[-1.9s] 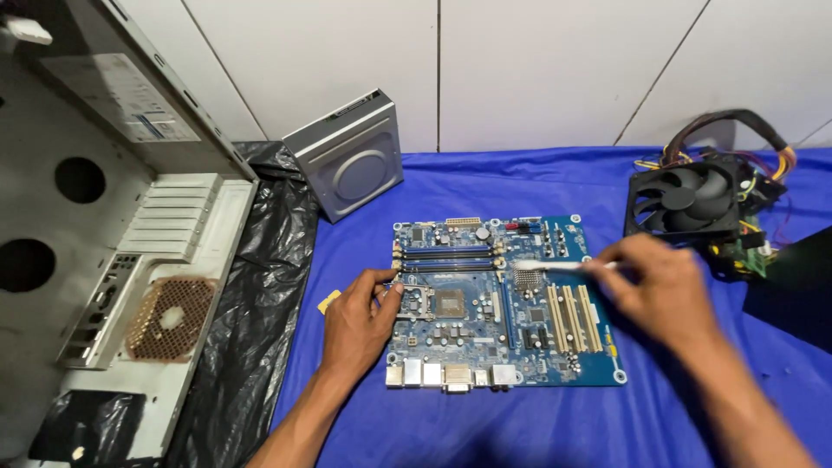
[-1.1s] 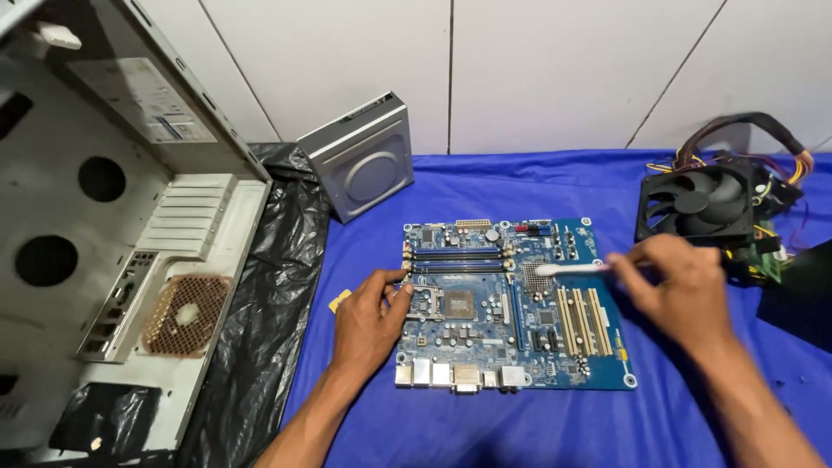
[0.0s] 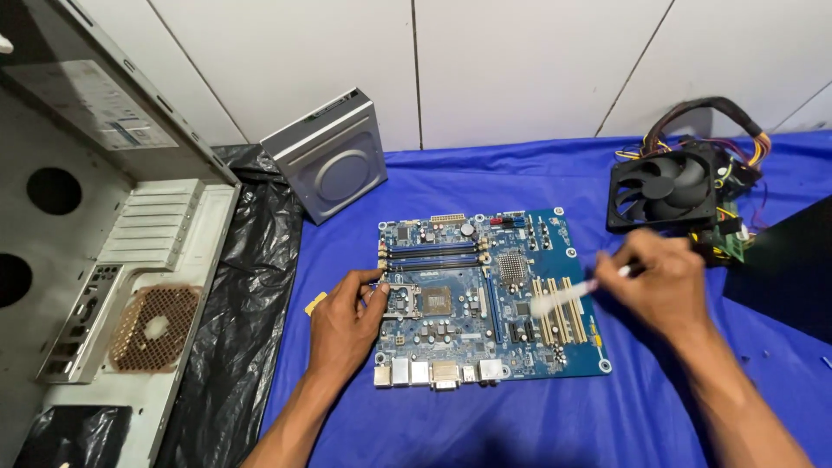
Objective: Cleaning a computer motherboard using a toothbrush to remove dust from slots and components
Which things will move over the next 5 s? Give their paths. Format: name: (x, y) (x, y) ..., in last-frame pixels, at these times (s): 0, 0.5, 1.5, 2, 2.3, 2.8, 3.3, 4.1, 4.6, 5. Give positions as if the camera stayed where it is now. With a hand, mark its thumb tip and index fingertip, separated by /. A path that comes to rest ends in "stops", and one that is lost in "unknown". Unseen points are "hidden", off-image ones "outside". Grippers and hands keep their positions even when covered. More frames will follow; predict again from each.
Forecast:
white and pink toothbrush: (577, 291) (588, 323) (539, 292) (514, 274) (500, 280) (468, 300) (472, 309) (559, 265) (548, 272) (538, 261)
right hand: (599, 254)/(621, 272) (597, 278)/(628, 292) (557, 256)/(572, 263) (528, 270)/(549, 267) (521, 282)/(532, 278) (490, 309)/(499, 307) (496, 312)/(513, 310) (583, 265)/(596, 263) (570, 265)/(590, 273) (561, 262)/(579, 270)

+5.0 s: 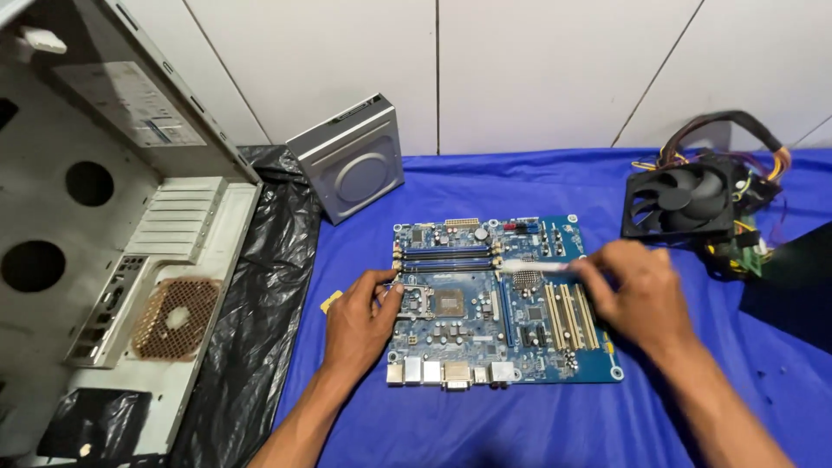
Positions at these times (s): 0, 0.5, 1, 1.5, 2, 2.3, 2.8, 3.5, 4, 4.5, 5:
white and pink toothbrush: (551, 266) (533, 257) (515, 260) (453, 269) (461, 276) (493, 283) (493, 286) (501, 242) (469, 251) (563, 239) (579, 238)
right hand: (575, 268)/(592, 276) (560, 260)/(563, 259) (554, 277)/(545, 256) (481, 296)/(477, 290) (485, 317)/(481, 304) (513, 322)/(512, 313) (496, 316)/(500, 325) (514, 274)/(514, 268) (490, 298)/(488, 271) (582, 251)/(581, 245) (619, 255)/(606, 245)

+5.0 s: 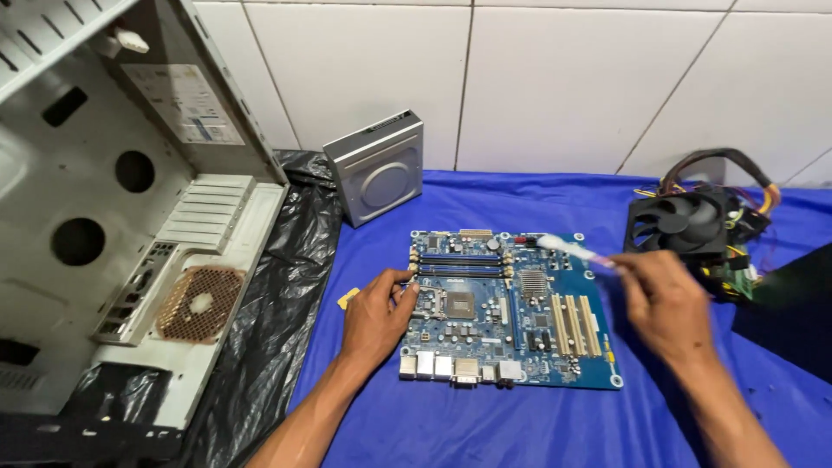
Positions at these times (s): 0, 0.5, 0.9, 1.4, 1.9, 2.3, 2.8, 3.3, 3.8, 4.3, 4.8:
white and pink toothbrush: (585, 254) (589, 268) (591, 287) (574, 285) (559, 287) (579, 276) (588, 275) (611, 318) (592, 318) (554, 323) (561, 282)
right hand: (622, 271)/(610, 261) (622, 280)/(614, 270) (627, 286)/(622, 284) (591, 289)/(596, 285) (581, 294)/(583, 291) (602, 279)/(603, 276) (614, 280)/(615, 277) (637, 287)/(656, 305) (614, 285)/(632, 306) (566, 322)/(585, 319) (577, 288)/(594, 287)

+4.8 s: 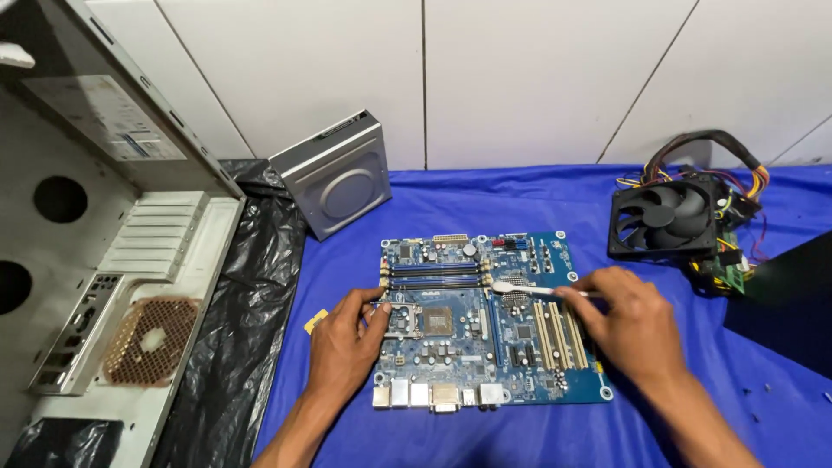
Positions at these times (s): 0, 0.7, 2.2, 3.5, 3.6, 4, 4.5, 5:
white and pink toothbrush: (543, 291) (572, 291) (571, 274) (576, 246) (566, 251) (576, 243) (565, 246) (562, 247)
right hand: (561, 298)/(579, 295) (590, 288)/(605, 293) (593, 280)/(600, 276) (616, 276)/(594, 250) (614, 281)/(588, 257) (618, 275)/(597, 250) (602, 274)/(585, 252) (602, 276)/(583, 252)

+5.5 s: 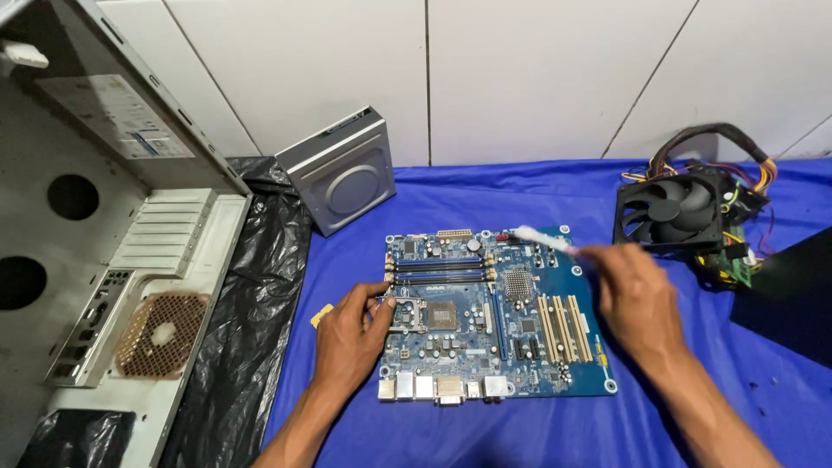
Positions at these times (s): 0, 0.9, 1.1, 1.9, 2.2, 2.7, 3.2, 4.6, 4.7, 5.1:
white and pink toothbrush: (560, 244) (554, 248) (568, 239) (551, 251) (565, 242) (563, 244) (566, 242) (556, 251) (578, 237) (554, 253)
right hand: (604, 272)/(583, 251) (598, 279)/(573, 256) (602, 271)/(581, 247) (592, 272)/(568, 259) (605, 266)/(585, 253) (603, 267)/(584, 254) (607, 269)/(589, 249) (594, 276)/(576, 254) (617, 265)/(599, 243) (597, 274)/(572, 256)

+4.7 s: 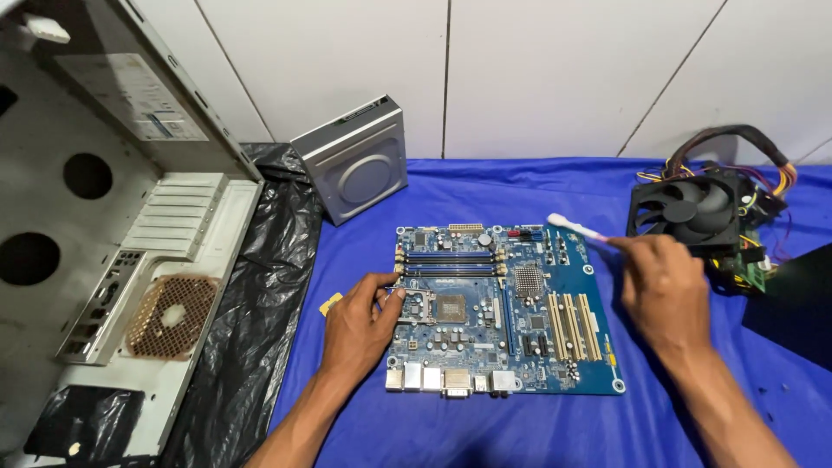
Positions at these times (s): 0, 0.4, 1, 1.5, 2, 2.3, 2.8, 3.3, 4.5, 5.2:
white and pink toothbrush: (590, 234) (566, 249) (574, 242) (571, 242) (569, 248) (574, 239) (571, 240) (587, 273) (565, 291) (606, 309)
right hand: (629, 264)/(612, 241) (608, 272)/(584, 253) (620, 269)/(599, 249) (614, 268)/(591, 248) (612, 274)/(591, 253) (611, 264)/(590, 249) (615, 272)/(592, 249) (624, 270)/(623, 272) (586, 288)/(605, 296) (633, 270)/(657, 292)

